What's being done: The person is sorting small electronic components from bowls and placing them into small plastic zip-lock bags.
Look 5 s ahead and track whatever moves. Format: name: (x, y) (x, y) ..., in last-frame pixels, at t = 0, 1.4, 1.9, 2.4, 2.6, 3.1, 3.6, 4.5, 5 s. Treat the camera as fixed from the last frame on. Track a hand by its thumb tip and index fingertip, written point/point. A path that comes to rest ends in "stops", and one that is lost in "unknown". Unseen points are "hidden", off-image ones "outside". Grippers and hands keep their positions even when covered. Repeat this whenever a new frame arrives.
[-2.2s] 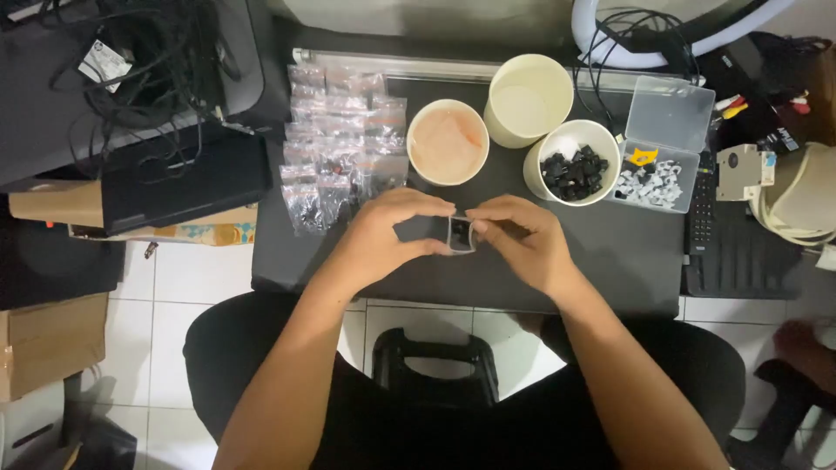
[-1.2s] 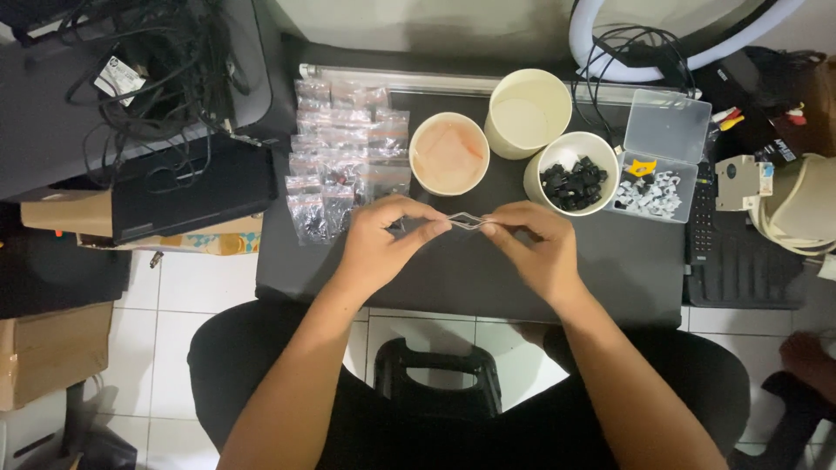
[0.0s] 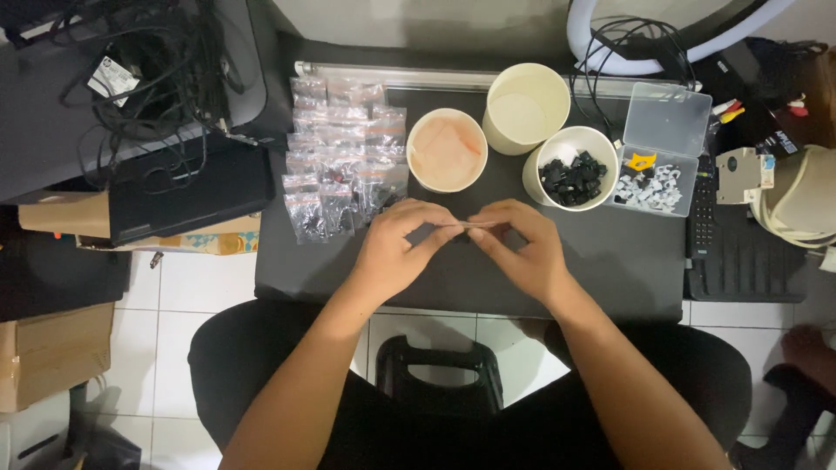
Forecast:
small zip-lock bag of black components: (465, 226) (467, 226) (462, 205) (456, 212) (462, 204) (463, 207) (470, 210) (461, 211) (386, 218)
left hand: (457, 229)/(460, 223) (448, 219)/(456, 217) (449, 224)/(424, 173) (458, 228)/(449, 212) (463, 234)/(451, 209) (464, 226)/(454, 218) (465, 227)/(457, 216) (441, 225)/(436, 205) (364, 234)/(359, 213)
right hand: (470, 230)/(469, 221) (478, 228)/(481, 226) (466, 239)/(470, 222) (462, 234)/(464, 216) (476, 223)/(477, 214) (476, 225)/(473, 216) (475, 220)/(477, 217) (468, 229)/(473, 212) (401, 239)/(405, 222)

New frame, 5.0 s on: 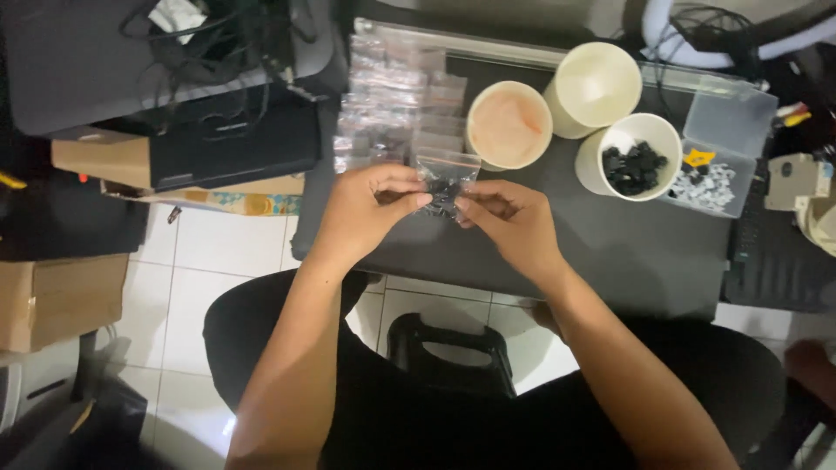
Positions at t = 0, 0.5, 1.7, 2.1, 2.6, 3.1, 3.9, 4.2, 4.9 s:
small zip-lock bag of black components: (444, 184) (427, 181) (435, 186) stops
paper cup of black components: (634, 157) (634, 157) (634, 157) (654, 177) (621, 175) (626, 172) (619, 178) (619, 180) (627, 172)
left hand: (427, 197)/(420, 175) (405, 194)/(402, 173) (523, 224)/(524, 211) (593, 209)/(594, 201) (611, 174)/(602, 162) (602, 187)/(607, 175) (584, 201)/(580, 200) (582, 200)/(578, 200) (596, 192)/(597, 189)
right hand: (461, 207)/(464, 190) (435, 195)/(445, 186) (564, 204)/(565, 205) (708, 187)/(719, 180) (684, 187)/(684, 189) (685, 202)/(686, 206) (663, 221)/(670, 228) (663, 219)/(671, 230) (658, 214)/(675, 224)

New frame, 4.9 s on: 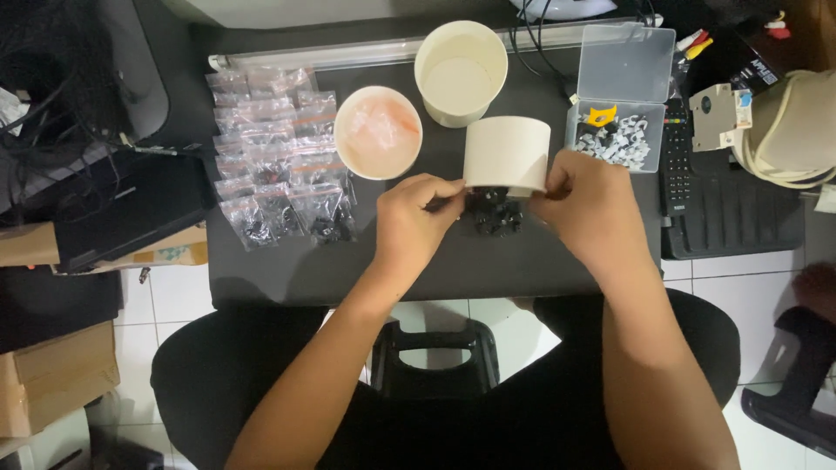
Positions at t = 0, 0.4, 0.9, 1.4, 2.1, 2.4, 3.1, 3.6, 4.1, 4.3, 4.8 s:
paper cup of black components: (507, 157) (509, 158) (513, 145) (515, 133) stops
small black component: hidden hidden hidden hidden (445, 217) (413, 207) (401, 205) stops
small black component: hidden hidden hidden hidden hidden hidden (469, 215) (429, 208) (426, 211) (425, 204) (421, 199)
left hand: (466, 189)/(461, 188) (468, 184)/(467, 164) (471, 190)/(483, 158) (469, 199)/(472, 153) (443, 224)/(437, 216) (413, 214)/(407, 208) (401, 212)/(393, 204) (392, 213)/(390, 205) stops
right hand: (542, 196)/(555, 204) (545, 185)/(559, 179) (557, 142)/(552, 131) (569, 119)/(574, 120) (477, 221)/(477, 212) (476, 221)/(475, 215) (470, 220)/(472, 214) (433, 220)/(437, 200) (426, 221)/(433, 208) (425, 210)/(430, 206) (428, 206)/(427, 200)

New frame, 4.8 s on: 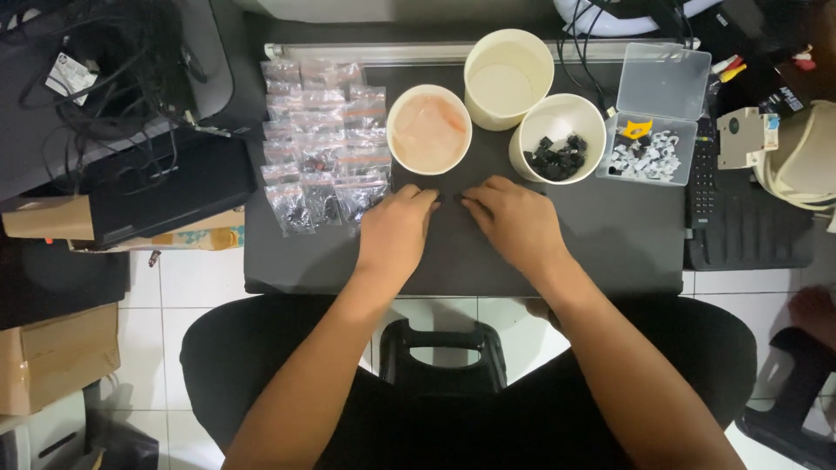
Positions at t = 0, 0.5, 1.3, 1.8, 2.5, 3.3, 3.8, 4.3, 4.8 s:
small black component: hidden hidden (512, 237) (494, 224) (482, 223) (452, 222) (439, 213) stops
small black component: hidden hidden hidden hidden (507, 219) (487, 216) (457, 209) stops
left hand: (435, 205)/(433, 201) (435, 203)/(433, 196) (505, 241)/(503, 238) (480, 231)/(485, 226) (484, 229)/(477, 219) (451, 227)/(450, 234) (437, 221)/(432, 224) (438, 217)/(434, 222) (444, 218)/(437, 218)
right hand: (472, 203)/(470, 198) (467, 200)/(467, 192) (536, 226)/(528, 217) (527, 221)/(521, 214) (525, 225)/(519, 215) (498, 221)/(495, 220) (467, 215)/(467, 212) (469, 216)/(468, 210) (505, 206)/(500, 199)

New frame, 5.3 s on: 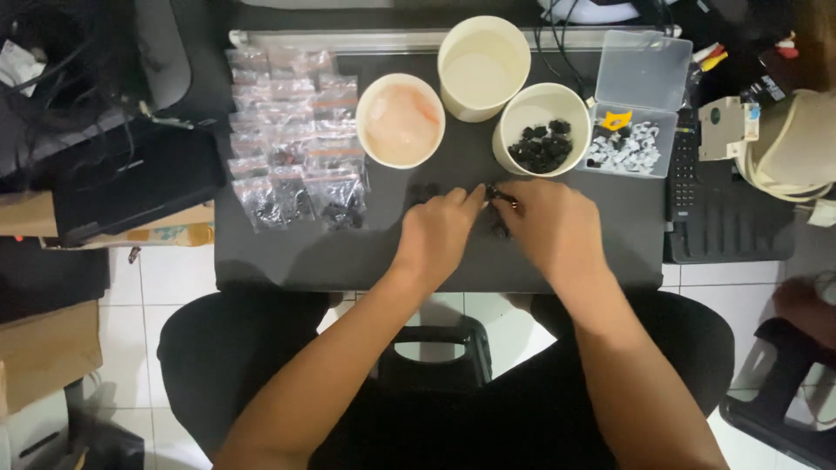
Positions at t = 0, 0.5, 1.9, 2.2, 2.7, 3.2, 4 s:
small black component: (487, 195) (473, 203) (416, 215) (422, 215) (415, 212) stops
small black component: (503, 198) (488, 207) (435, 215) stops
left hand: (456, 214)/(473, 203) (455, 222)/(466, 220) (402, 226)/(406, 231) (409, 227)/(415, 231) (474, 230)/(481, 237) (476, 236)/(485, 240) (463, 240)/(470, 248)
right hand: (507, 208)/(504, 197) (499, 205)/(493, 200) (444, 222)/(443, 219) (458, 218)/(456, 214) (528, 235)/(523, 230) (525, 232)/(521, 229) (518, 233)/(513, 228)

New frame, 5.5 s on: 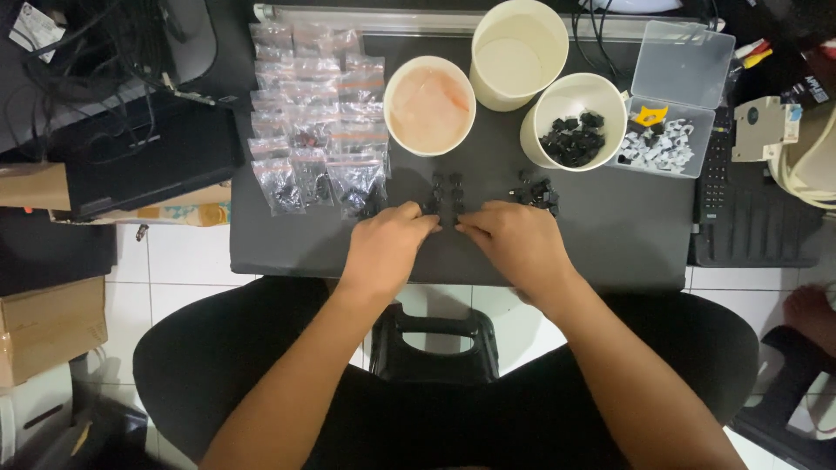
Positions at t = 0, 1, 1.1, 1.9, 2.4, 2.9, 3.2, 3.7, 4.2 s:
left hand: (428, 228)/(429, 236) (506, 220)/(508, 236) (508, 215)/(518, 227) (515, 219)/(513, 222) (508, 221)/(507, 226) (520, 218)/(517, 218) (519, 218)/(521, 219) (507, 221)/(504, 232) (492, 226)/(489, 241)
right hand: (469, 227)/(464, 225) (573, 225)/(573, 217) (570, 228)/(567, 223) (553, 222)/(550, 217) (552, 225)/(547, 218) (551, 228)/(545, 219) stops

